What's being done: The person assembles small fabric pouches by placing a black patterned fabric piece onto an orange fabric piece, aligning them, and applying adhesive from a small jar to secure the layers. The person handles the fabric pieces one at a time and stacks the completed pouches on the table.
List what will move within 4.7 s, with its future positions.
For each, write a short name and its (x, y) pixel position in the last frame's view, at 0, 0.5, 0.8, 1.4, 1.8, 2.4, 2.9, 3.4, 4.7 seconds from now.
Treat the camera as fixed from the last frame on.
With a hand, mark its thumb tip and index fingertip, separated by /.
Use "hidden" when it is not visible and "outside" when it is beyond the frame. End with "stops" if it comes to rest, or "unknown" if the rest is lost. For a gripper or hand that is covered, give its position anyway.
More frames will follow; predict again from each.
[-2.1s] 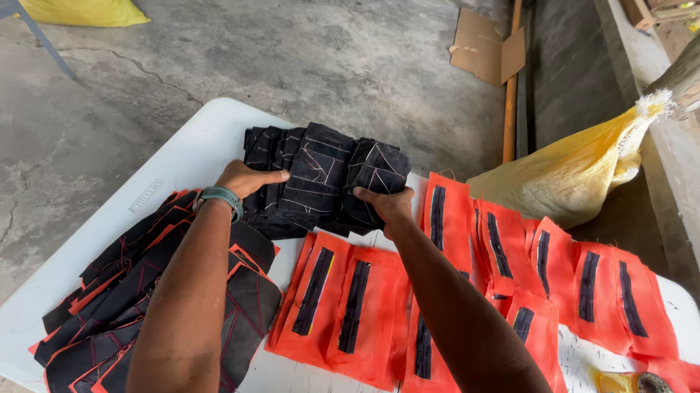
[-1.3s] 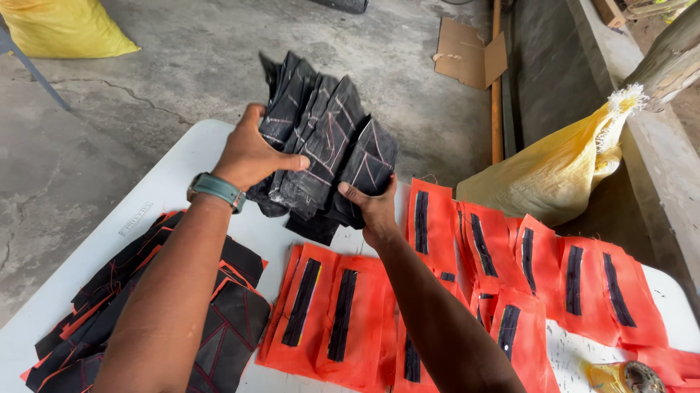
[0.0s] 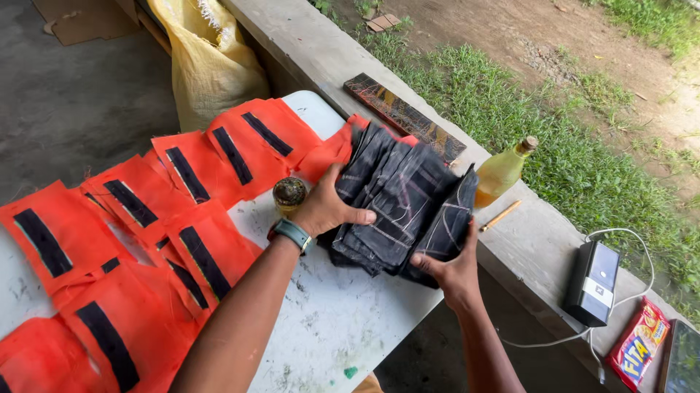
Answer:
stack of black patterned fabric pieces: (401, 207) (397, 223) (395, 217) (402, 221) stops
black fabric piece with pink stitching: outside outside outside outside outside (392, 186) (363, 204) (308, 304) outside
left hand: (371, 216)/(349, 162) (355, 227)/(322, 191) (358, 232)/(353, 231) (3, 305)/outside outside (340, 265)/(340, 242) (328, 214)/(330, 207) (245, 319)/(259, 307) outside
right hand: (412, 256)/(471, 214) (420, 282)/(477, 230) (418, 289)/(422, 267) (426, 284)/(427, 259) (411, 273)/(432, 243) (448, 248)/(473, 206) (395, 287)/(414, 245) (354, 287)/(344, 249) outside

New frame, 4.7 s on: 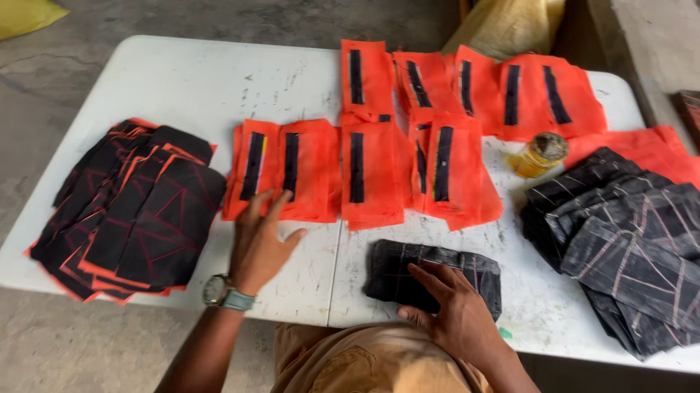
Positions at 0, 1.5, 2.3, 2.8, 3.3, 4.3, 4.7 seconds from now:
black fabric piece with pink stitching: (432, 278) (429, 250) stops
bunch of orange zippered fabric pieces: (281, 169) (298, 89) (483, 109) stops
orange fabric piece with black zipper: (370, 169) (370, 169) (370, 169) (370, 169) (372, 157) (308, 187) (476, 6)
orange fabric piece with black zipper: hidden hidden hidden hidden hidden (365, 164) (357, 184)
left hand: (302, 236)/(285, 199) (298, 82)/(262, 7) (396, 112)/(386, 92) (349, 199)/(341, 182) (358, 182)/(364, 168) (286, 164)/(302, 155) (423, 60)/(448, 34)
right hand: (401, 311)/(412, 265) (339, 214)/(354, 182) (424, 286)/(429, 246) (403, 236)/(399, 205) (401, 201)/(407, 170) (386, 154)/(367, 134) (362, 152)/(360, 125)

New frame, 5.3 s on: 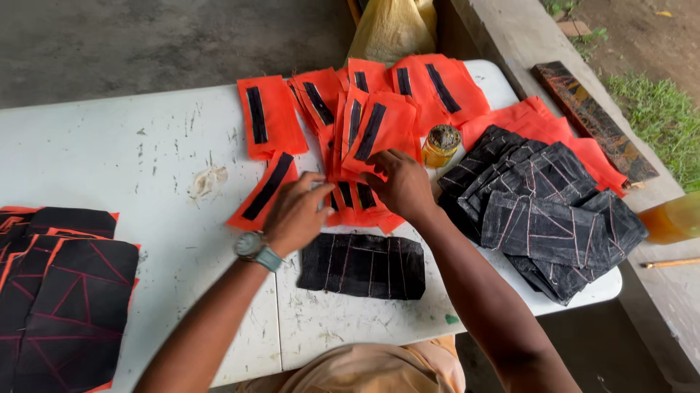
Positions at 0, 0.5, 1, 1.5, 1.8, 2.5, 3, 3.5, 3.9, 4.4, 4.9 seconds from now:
orange fabric piece with black zipper: (383, 133) (385, 130) (385, 132) (386, 134) (387, 133) (386, 133) (390, 123) (391, 121) (391, 122) (466, 71) (414, 103)
left hand: (333, 208)/(333, 181) (351, 209)/(348, 196) (356, 208)/(354, 191) (365, 210)/(363, 187) (359, 220)/(358, 203) (360, 209)/(352, 196) (368, 205)/(356, 189) (381, 156)/(370, 166) (360, 179)/(344, 149) (382, 191)/(379, 169) (409, 87)/(394, 91)
right hand: (361, 183)/(366, 167) (361, 172)/(365, 162) (368, 173)/(371, 168) (367, 158)/(370, 166) (351, 180)/(367, 169) (365, 180)/(366, 170) (390, 143)/(388, 143) (386, 145)/(385, 145) (398, 133)/(396, 135) (511, 44)/(500, 48) (442, 73)/(434, 74)

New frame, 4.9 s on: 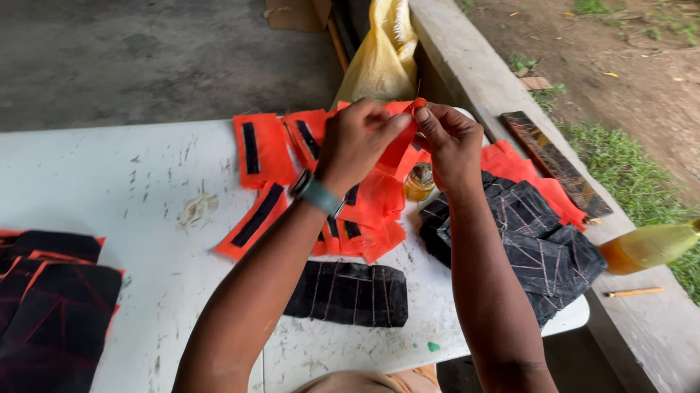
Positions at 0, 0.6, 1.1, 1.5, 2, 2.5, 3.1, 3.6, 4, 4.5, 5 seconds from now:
black fabric piece with pink stitching: (345, 294) (345, 294) (345, 294) (345, 294) (357, 290) (335, 267) (334, 272) (320, 277) (326, 284) (369, 298) (345, 316)
orange fabric piece with black zipper: (399, 136) (375, 131) (450, 96) (457, 119) (441, 152) (506, 175) (493, 195) (488, 200) (484, 202) (461, 195) (407, 192)
orange fabric piece with black zipper: hidden (361, 186) (288, 198) (279, 202) stops
left hand: (395, 123)/(381, 125) (340, 145)/(341, 154) (235, 203)/(239, 198) (266, 229)/(256, 209) (340, 321)/(353, 300) (307, 250)/(321, 248) (298, 253)/(310, 251) (295, 254)/(306, 252) (300, 258)/(310, 256) (363, 310)/(361, 289) (393, 211)/(394, 202)
right hand: (425, 111)/(418, 112) (399, 125)/(393, 129) (495, 78)/(488, 76) (514, 85)/(503, 78) (499, 119)/(488, 118) (575, 160)/(563, 152) (559, 179)/(551, 172) (551, 185)/(539, 175) (545, 186)/(533, 175) (515, 187)/(501, 179) (462, 230)/(434, 216)

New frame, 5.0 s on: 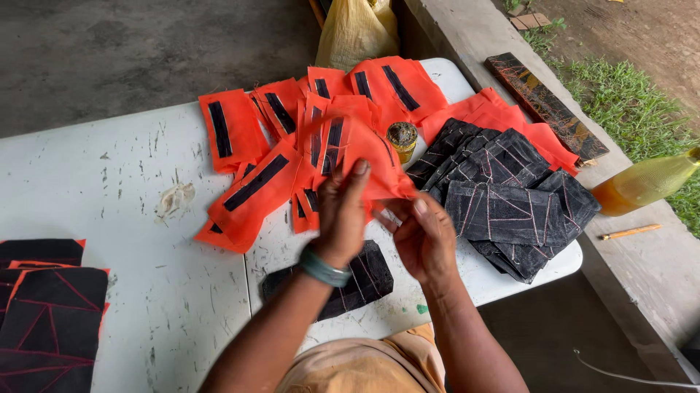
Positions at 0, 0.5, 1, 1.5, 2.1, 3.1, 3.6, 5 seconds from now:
orange fabric piece with black zipper: (372, 162) (311, 204) (318, 224) (309, 243) (321, 270) (317, 273) (321, 276) (310, 240)
left hand: (360, 183)/(362, 174) (277, 200)/(294, 186) (263, 214)/(281, 202) (269, 274)/(251, 241) (277, 298)/(256, 254) (272, 307)/(250, 254) (277, 310)/(255, 259) (253, 284)/(220, 228)
right hand: (431, 195)/(403, 184) (411, 195)/(380, 182) (375, 211)/(370, 208) (378, 238)/(374, 224) (383, 269)/(384, 243) (378, 280)/(383, 251) (381, 276)/(381, 250) (388, 242)/(384, 202)

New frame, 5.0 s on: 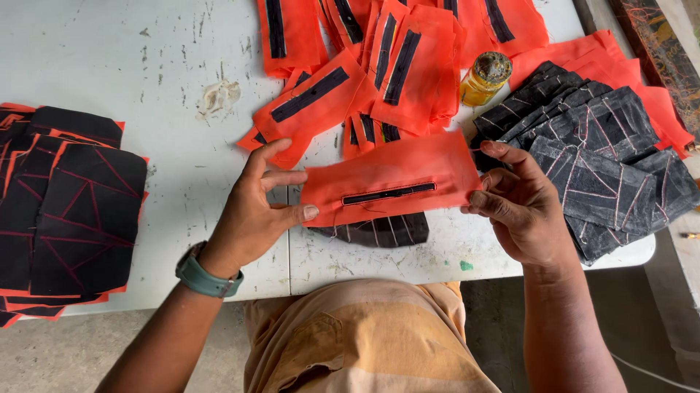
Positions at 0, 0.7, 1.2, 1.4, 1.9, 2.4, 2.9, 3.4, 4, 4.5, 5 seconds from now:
black fabric piece with pink stitching: (369, 227) (380, 211) (406, 212) stops
orange fabric piece with black zipper: (388, 179) (495, 87) (482, 94) (436, 136) (376, 205) (375, 207) (460, 157) (475, 147) (393, 153) (375, 200) (377, 199)
left hand: (317, 213)/(289, 144) (358, 242)/(357, 230) (378, 183)/(386, 172) (344, 196)/(338, 171) (321, 222)/(302, 192) (315, 241)/(297, 204) (333, 243)/(322, 220) (404, 188)/(416, 178) (327, 180)/(323, 166) (327, 220)/(307, 197) (326, 219)/(307, 197)
right hand: (477, 201)/(484, 154) (559, 97)/(590, 48) (557, 103)/(585, 48) (516, 158)/(530, 101) (439, 226)/(451, 193) (436, 224)/(450, 193) (505, 160)/(515, 111) (592, 141)/(594, 102) (471, 185)/(480, 152) (433, 223)/(448, 196) (431, 223)/(449, 197)

